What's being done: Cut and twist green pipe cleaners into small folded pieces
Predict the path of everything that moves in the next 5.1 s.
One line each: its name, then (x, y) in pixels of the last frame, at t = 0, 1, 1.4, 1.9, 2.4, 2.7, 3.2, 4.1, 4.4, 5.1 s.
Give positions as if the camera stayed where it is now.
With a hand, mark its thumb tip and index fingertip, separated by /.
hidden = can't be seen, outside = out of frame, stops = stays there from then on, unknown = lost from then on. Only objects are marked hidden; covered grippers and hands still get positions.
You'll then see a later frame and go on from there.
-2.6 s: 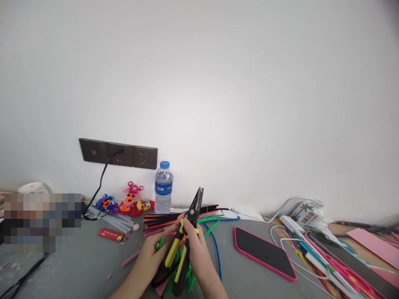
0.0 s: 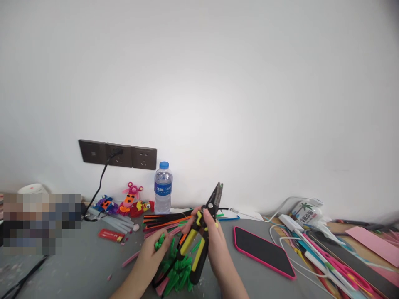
yellow and black wire stripper pliers: (204, 219) (228, 221) (216, 225) (201, 226) (223, 218) (224, 220) (205, 230) (204, 227) (201, 228) (200, 228)
small folded green pipe cleaner: (160, 243) (164, 252) (165, 249) (166, 251) (160, 247) (160, 246) (150, 236) (153, 244) (154, 244) (148, 234)
green pipe cleaner: hidden (194, 222) (194, 222) (210, 218) (200, 213) (195, 219) (177, 240) (176, 229) (178, 229) (171, 239)
left hand: (173, 233)/(168, 248) (177, 242)/(170, 255) (176, 242)/(174, 251) (177, 244)/(178, 256) (171, 239)/(173, 250) (173, 239)/(175, 247) (166, 224)/(168, 232) (175, 234)/(173, 258) (177, 236)/(176, 256) (166, 226)/(169, 227)
right hand: (204, 208)/(192, 213) (216, 208)/(221, 210) (204, 212)/(208, 216) (191, 213)/(193, 218) (218, 204)/(211, 210) (224, 204)/(214, 213) (202, 214)/(194, 230) (198, 209)/(192, 218) (195, 212)/(189, 221) (195, 213)/(189, 221)

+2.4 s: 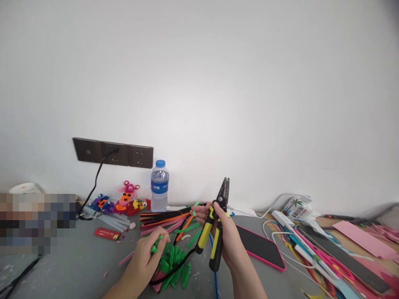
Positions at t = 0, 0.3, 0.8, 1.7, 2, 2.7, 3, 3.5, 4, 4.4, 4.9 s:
yellow and black wire stripper pliers: (218, 214) (218, 216) (200, 226) (199, 223) (196, 224) (196, 224) (195, 224) (194, 224) (197, 221) (192, 222) (195, 219)
small folded green pipe cleaner: (156, 244) (156, 243) (146, 233) (149, 241) (150, 241) (144, 232) (153, 239) (152, 239) (150, 234) (149, 234) (146, 233)
green pipe cleaner: (195, 210) (190, 216) (172, 236) (171, 226) (174, 225) (167, 236) (170, 239) (170, 239) (170, 231) (167, 235) (162, 230)
left hand: (167, 236)/(169, 246) (169, 236)/(171, 243) (162, 222)/(164, 229) (171, 231)/(168, 254) (173, 233)/(172, 252) (162, 223)/(165, 225) (167, 231)/(172, 239) (169, 234)/(167, 244) (168, 227)/(168, 232) (166, 226)/(169, 234) (165, 224)/(162, 229)
right hand: (213, 201)/(206, 207) (218, 201)/(209, 209) (197, 210)/(189, 227) (194, 206)/(188, 215) (191, 209)/(185, 218) (190, 210)/(185, 218) (190, 210)/(183, 218) (189, 210)/(182, 218) (193, 207)/(187, 217) (183, 214)/(180, 222) (186, 212)/(182, 218)

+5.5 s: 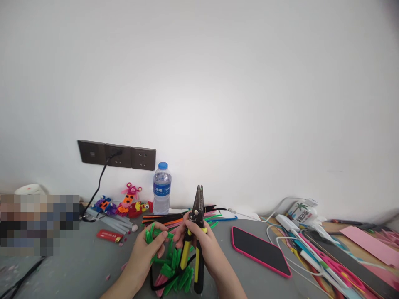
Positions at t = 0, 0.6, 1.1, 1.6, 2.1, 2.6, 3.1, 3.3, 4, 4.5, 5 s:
yellow and black wire stripper pliers: (196, 225) (195, 225) (194, 228) (189, 244) (188, 241) (206, 220) (207, 217) (203, 218) (202, 221) (199, 218) (189, 216)
small folded green pipe cleaner: (149, 236) (150, 237) (149, 231) (152, 233) (151, 233) (152, 233) (153, 234) (156, 236) (169, 264) (165, 265) (159, 254)
green pipe cleaner: (164, 234) (161, 231) (160, 226) (160, 222) (160, 220) (161, 220) (162, 222) (164, 224) (182, 258) (178, 255) (172, 242)
left hand: (167, 228)/(166, 230) (168, 230)/(172, 230) (164, 223)/(169, 225) (163, 226)/(166, 231) (162, 224)/(166, 226) (162, 225)/(166, 229) (165, 227)/(169, 231) (168, 230)/(171, 237) (178, 257)/(185, 266) (174, 256)/(181, 262) (168, 245)/(177, 243)
right hand: (185, 217)/(184, 226) (184, 219)/(182, 228) (186, 218)/(182, 229) (184, 222)/(178, 241) (184, 242)/(174, 244) (205, 207)/(201, 214) (201, 208)/(198, 213) (199, 207)/(194, 214) (202, 205)/(195, 213) (198, 207)/(196, 219) (188, 213)/(188, 218)

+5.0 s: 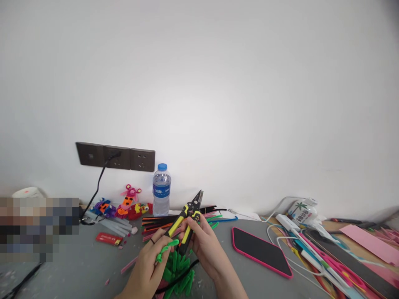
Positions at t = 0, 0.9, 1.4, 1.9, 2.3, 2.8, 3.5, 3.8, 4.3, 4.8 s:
yellow and black wire stripper pliers: (189, 218) (192, 217) (193, 216) (181, 222) (179, 225) (177, 226) (177, 224) (185, 219) (199, 215) (195, 218)
small folded green pipe cleaner: (160, 257) (175, 290) (175, 287) (164, 264) (165, 266) (165, 267) (162, 263) (160, 262) (156, 247) (160, 258)
green pipe cleaner: (172, 244) (191, 279) (192, 277) (182, 258) (184, 262) (184, 262) (180, 256) (179, 257) (170, 239) (177, 253)
left hand: (168, 248)/(178, 245) (173, 277)/(184, 277) (179, 274)/(187, 278) (181, 255)/(180, 281) (183, 258)/(180, 282) (183, 258)/(179, 282) (173, 256)/(179, 259) (177, 257)/(178, 275) (171, 242)/(173, 256) (176, 252)/(176, 269)
right hand: (188, 215)/(189, 219) (190, 211)/(192, 224) (186, 214)/(189, 219) (173, 225)/(172, 218) (169, 230)/(170, 222) (167, 232)/(170, 225) (175, 223)/(165, 228) (172, 224)/(169, 239) (186, 218)/(185, 220) (181, 221)/(179, 225)

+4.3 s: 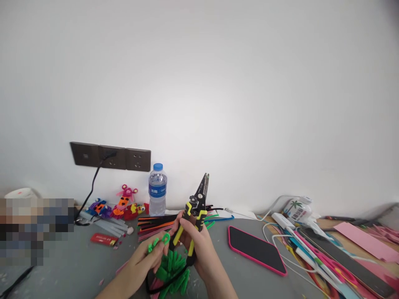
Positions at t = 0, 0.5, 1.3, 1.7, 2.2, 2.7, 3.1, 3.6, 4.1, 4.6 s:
yellow and black wire stripper pliers: (194, 215) (190, 218) (174, 224) (173, 225) (173, 226) (172, 225) (163, 220) stops
small folded green pipe cleaner: (151, 248) (155, 258) (150, 254) (153, 256) (153, 256) (153, 256) (146, 258) (150, 259) stops
green pipe cleaner: (165, 239) (172, 253) (167, 246) (170, 249) (171, 249) (170, 248) (162, 244) stops
left hand: (165, 242)/(168, 256) (170, 252)/(171, 269) (167, 246)/(167, 266) (170, 247)/(168, 271) (172, 246)/(169, 271) (169, 248)/(168, 270) (161, 247)/(160, 266) (163, 247)/(166, 257) (163, 246)/(162, 267) (162, 249)/(166, 255)
right hand: (180, 217)/(180, 220) (175, 221)/(173, 225) (182, 214)/(177, 248) (181, 214)/(180, 253) (180, 213)/(181, 253) (180, 214)/(179, 254) (174, 225)/(167, 217) (177, 224)/(172, 232) (174, 228)/(173, 228) (174, 226)/(167, 226)

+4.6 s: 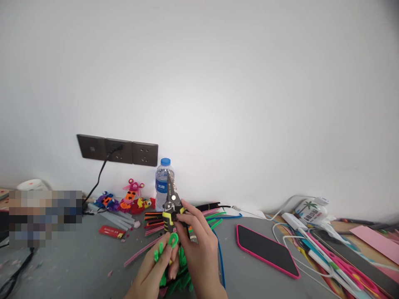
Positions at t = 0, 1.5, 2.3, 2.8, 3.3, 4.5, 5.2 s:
yellow and black wire stripper pliers: (174, 216) (177, 215) (178, 217) (189, 214) (191, 213) (171, 233) (169, 234)
small folded green pipe cleaner: (156, 255) (155, 250) (153, 255) (158, 254) (154, 248) (145, 243) (143, 243)
green pipe cleaner: (173, 240) (170, 237) (170, 243) (176, 243) (170, 236) (154, 232) (150, 231)
left hand: (170, 245)/(174, 251) (172, 238)/(171, 261) (171, 242)/(171, 266) (170, 246)/(175, 249) (165, 237)/(169, 232) (156, 230)/(156, 240) (152, 228)/(152, 243)
right hand: (182, 223)/(176, 222) (212, 207)/(208, 211) (178, 225)/(167, 222) (182, 222)/(176, 217) (186, 220)/(177, 210) (170, 243)/(166, 246) (165, 245)/(160, 252)

